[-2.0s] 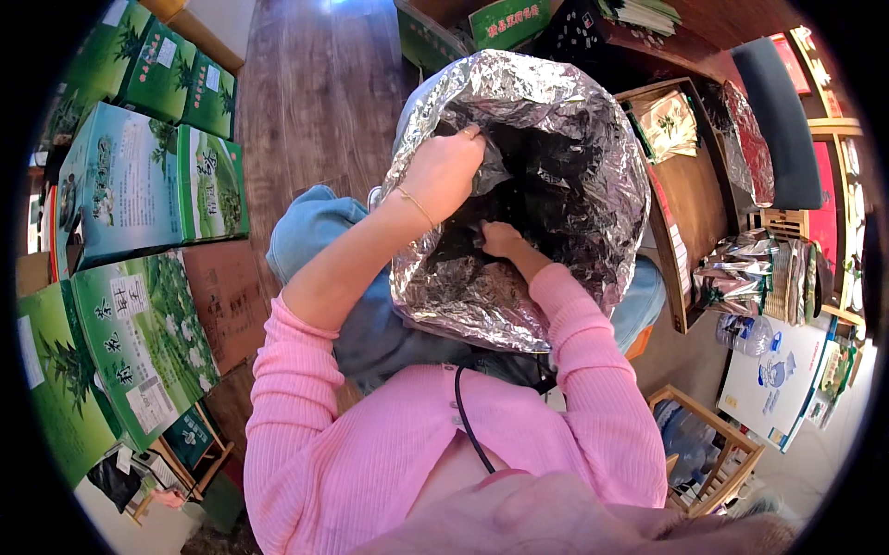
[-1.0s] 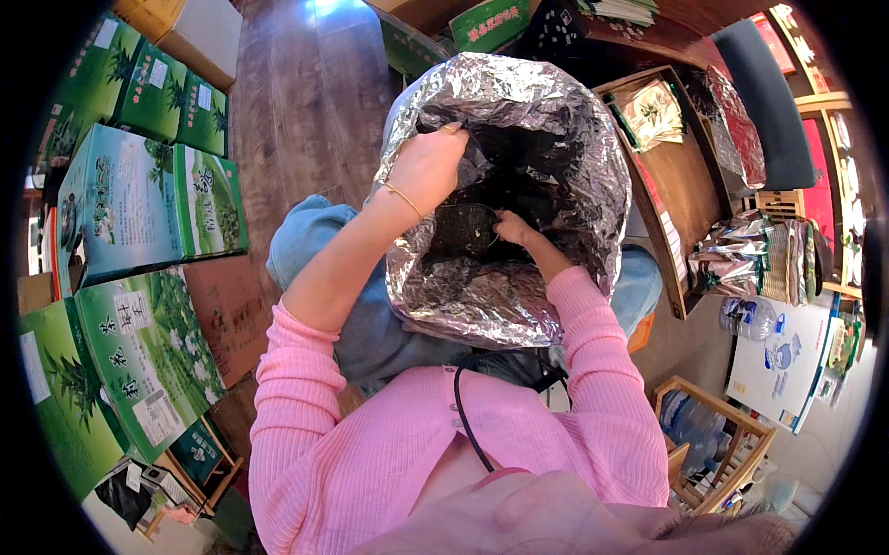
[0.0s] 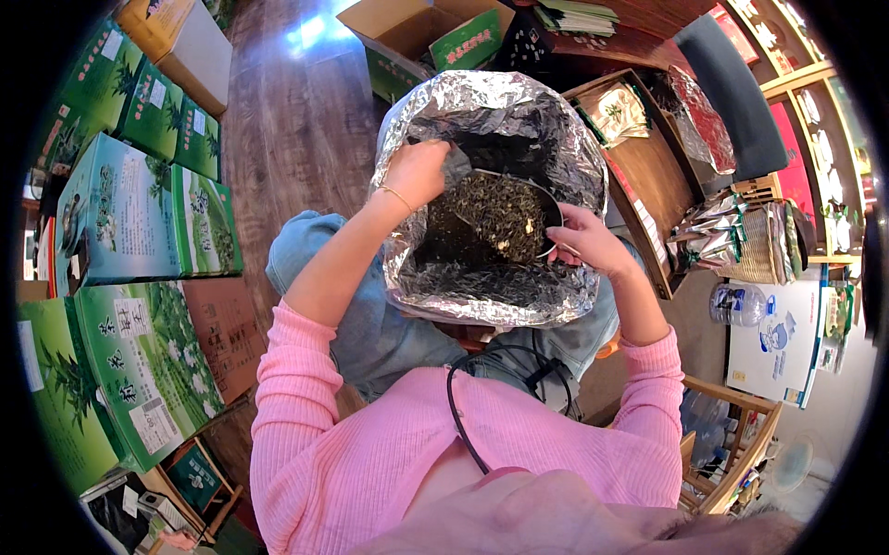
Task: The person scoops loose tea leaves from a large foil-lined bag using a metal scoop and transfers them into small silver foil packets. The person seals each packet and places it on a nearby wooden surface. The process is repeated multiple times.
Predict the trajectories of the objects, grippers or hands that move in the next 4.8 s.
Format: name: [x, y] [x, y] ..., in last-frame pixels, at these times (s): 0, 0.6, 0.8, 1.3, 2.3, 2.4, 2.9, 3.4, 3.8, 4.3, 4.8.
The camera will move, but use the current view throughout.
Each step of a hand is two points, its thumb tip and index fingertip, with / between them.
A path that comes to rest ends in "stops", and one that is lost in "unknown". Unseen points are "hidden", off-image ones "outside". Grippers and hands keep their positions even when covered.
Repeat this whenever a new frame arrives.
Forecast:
metal scoop: [506, 216] [518, 197] [522, 197] [526, 203] [534, 199] [536, 200] [554, 187] [499, 200] [464, 246] stops
silver foil packet with green edges: [457, 165] [468, 190] [474, 195] [479, 200] [483, 199] [484, 199] [483, 191] [479, 172] [476, 169] [480, 173] [482, 174]
left hand: [435, 169]/[446, 150] [461, 197]/[473, 169] [467, 203]/[478, 171] [473, 205]/[480, 178] [474, 208]/[475, 190] [472, 207]/[476, 187] [457, 202]/[467, 178] [455, 180]/[467, 156] [455, 176]/[465, 148] stops
right hand: [547, 231]/[539, 226] [553, 204]/[554, 208] [556, 203]/[563, 210] [556, 205]/[570, 213] [564, 204]/[576, 200] [565, 203]/[576, 198] [586, 191]/[590, 176] [496, 233]/[498, 221] [477, 246]/[483, 240] [477, 199]/[477, 180] [505, 206]/[506, 170]

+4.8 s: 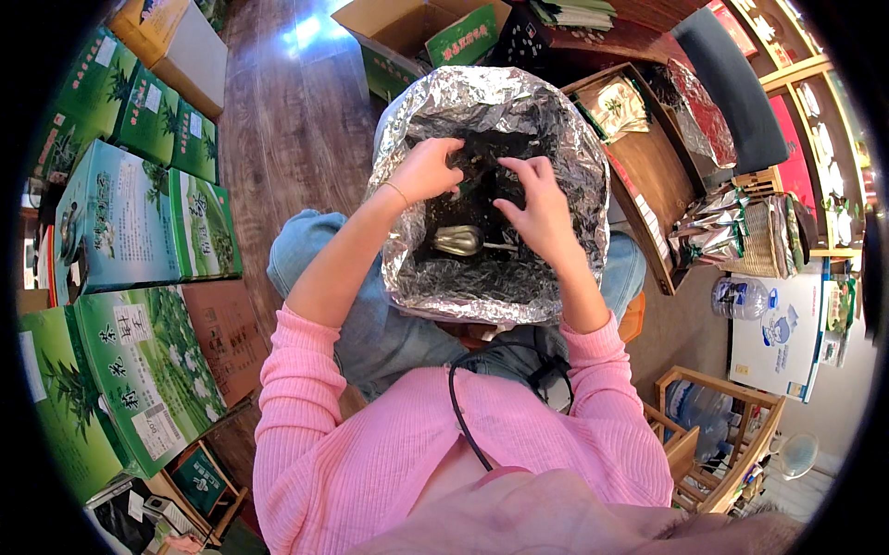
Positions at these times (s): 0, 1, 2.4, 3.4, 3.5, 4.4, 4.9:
silver foil packet with green edges: [481, 171] [524, 171] [512, 167] [719, 264] stops
left hand: [454, 172]/[463, 143] [507, 223]/[499, 155] [487, 149]/[485, 143] [456, 138]/[471, 132] [458, 138]/[473, 132] [464, 139]/[478, 137] [467, 138]/[478, 134]
right hand: [505, 203]/[505, 166] [570, 169]/[567, 153] [529, 159]/[541, 143] [734, 258]/[728, 253] [725, 256]/[720, 250] [665, 235]/[669, 228] [674, 217]/[676, 208]

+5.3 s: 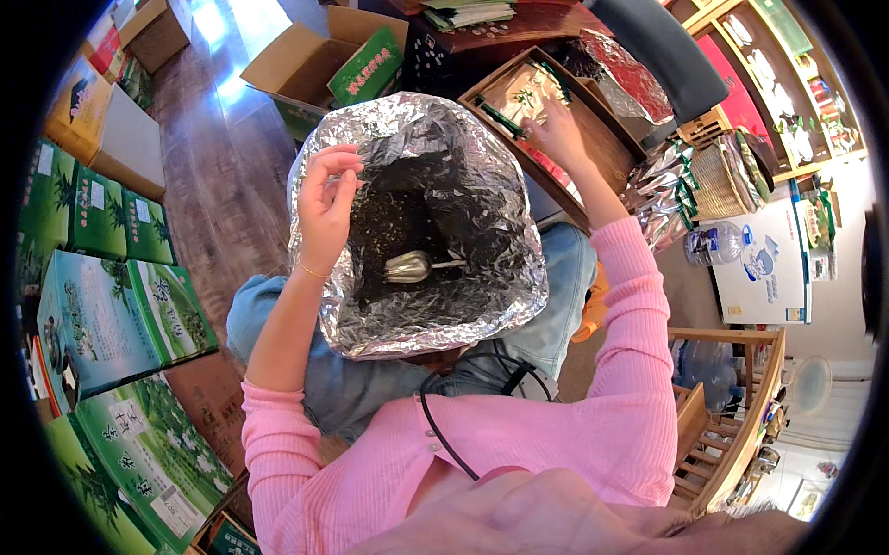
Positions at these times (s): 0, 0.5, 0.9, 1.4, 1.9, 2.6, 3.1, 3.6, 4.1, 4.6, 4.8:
silver foil packet with green edges: [522, 97] [522, 94] [521, 101] [443, 205] [438, 204] [412, 278] [411, 280] [414, 262] [413, 261] [407, 246] [407, 245]
left hand: [352, 172]/[357, 160] [348, 169]/[353, 160] [360, 174]/[360, 156] [390, 210]/[368, 147] [356, 225]/[370, 224] [406, 246]/[408, 254] [401, 239]/[412, 245] [396, 229]/[409, 239] [397, 228]/[406, 238] stops
right hand: [531, 121]/[546, 104] [501, 125]/[514, 123] [540, 97]/[543, 95] [537, 212]/[521, 199] [521, 193]/[517, 200] [426, 257]/[412, 232] stops

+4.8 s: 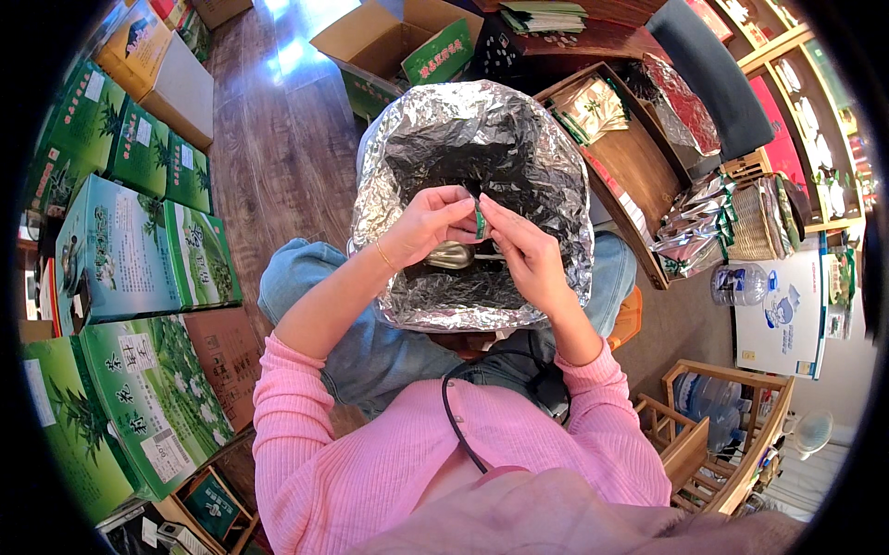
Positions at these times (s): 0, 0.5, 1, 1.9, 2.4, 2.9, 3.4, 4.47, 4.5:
silver foil packet with green edges: [474, 221] [470, 217] [471, 218] [484, 235] [475, 220] [487, 224] [468, 192] [476, 197] [478, 196]
left hand: [467, 200]/[475, 210] [464, 207]/[470, 211] [469, 211]/[473, 216] [474, 210]/[478, 216] [484, 232]/[470, 230] [474, 213]/[463, 221] [481, 227]/[470, 223] [492, 244]/[490, 233] [492, 247]/[489, 237]
right hand: [495, 235]/[484, 204] [501, 241]/[484, 207] [495, 243]/[484, 213] [498, 239]/[490, 213] [485, 230]/[490, 217] [511, 209]/[516, 203] [498, 225]/[507, 225] [501, 240]/[495, 227] [497, 243]/[491, 227]

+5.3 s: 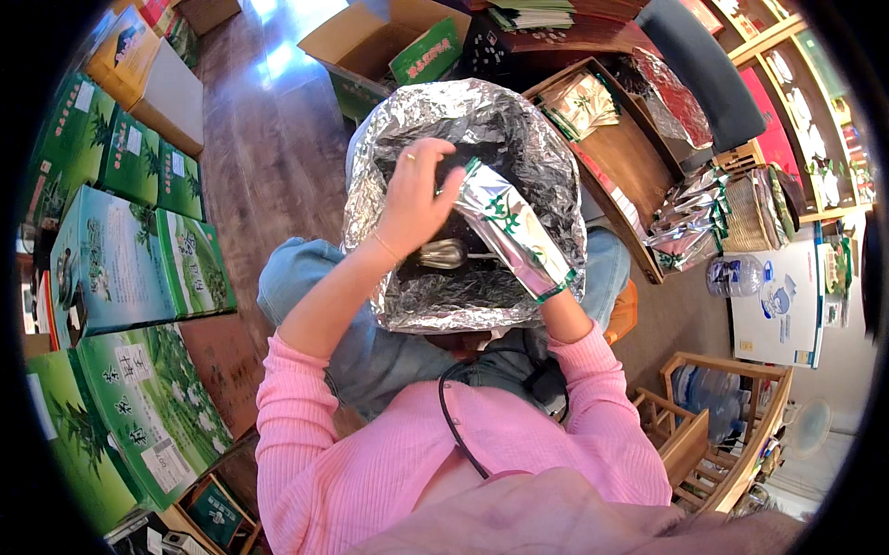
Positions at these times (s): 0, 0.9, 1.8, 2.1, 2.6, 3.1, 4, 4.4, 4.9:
metal scoop: [443, 254] [443, 254] [443, 254] [443, 254] [443, 254] [443, 255] [427, 252] [428, 267] [429, 267]
silver foil packet with green edges: [514, 229] [498, 244] [490, 198] [487, 189] [441, 185] [427, 182] stops
left hand: [463, 181]/[458, 164] [456, 175]/[447, 193] [449, 176]/[451, 143] [479, 206]/[482, 201] [414, 196]/[417, 190] [401, 188]/[411, 172] stops
right hand: [512, 222]/[498, 202] [510, 253]/[490, 214] [514, 240]/[517, 235] [487, 235]/[482, 231] [459, 192]/[469, 193] [468, 252]/[467, 244] [444, 255]/[438, 241] [444, 267]/[439, 255] [440, 267]/[440, 261]

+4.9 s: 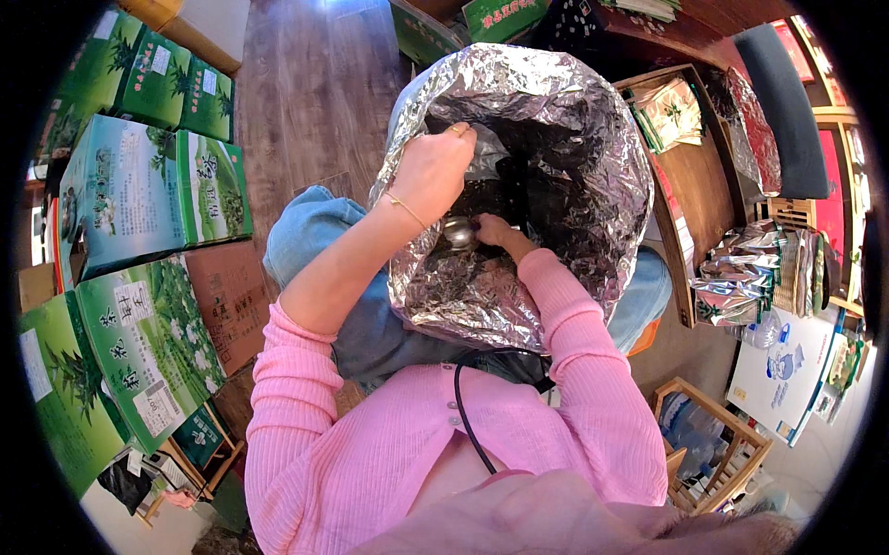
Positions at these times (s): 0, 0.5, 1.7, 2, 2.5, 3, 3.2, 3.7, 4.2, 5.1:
metal scoop: [460, 232] [460, 225] [551, 196] [578, 195] [513, 173] [473, 216] [461, 232] [464, 230] [466, 227] [526, 224]
silver foil packet with green edges: [485, 154] [484, 151] [500, 172] [504, 167] [491, 158] [485, 160] [486, 161] [485, 160] [483, 154] [481, 153]
left hand: [451, 158]/[468, 136] [453, 154]/[472, 135] [480, 170]/[501, 150] [470, 167]/[489, 148] [460, 154]/[479, 132] [460, 158]/[479, 134] [463, 152]/[479, 135] [457, 157]/[475, 131] [457, 152]/[479, 126] [455, 150]/[475, 124]
right hand: [472, 235]/[473, 228] [481, 221]/[475, 214] [587, 216]/[606, 210] [610, 213]/[632, 202] [508, 207]/[507, 203] [488, 226]/[486, 209] [482, 236]/[482, 222] [474, 237]/[478, 221] [475, 226]/[473, 216] [567, 248]/[558, 248]

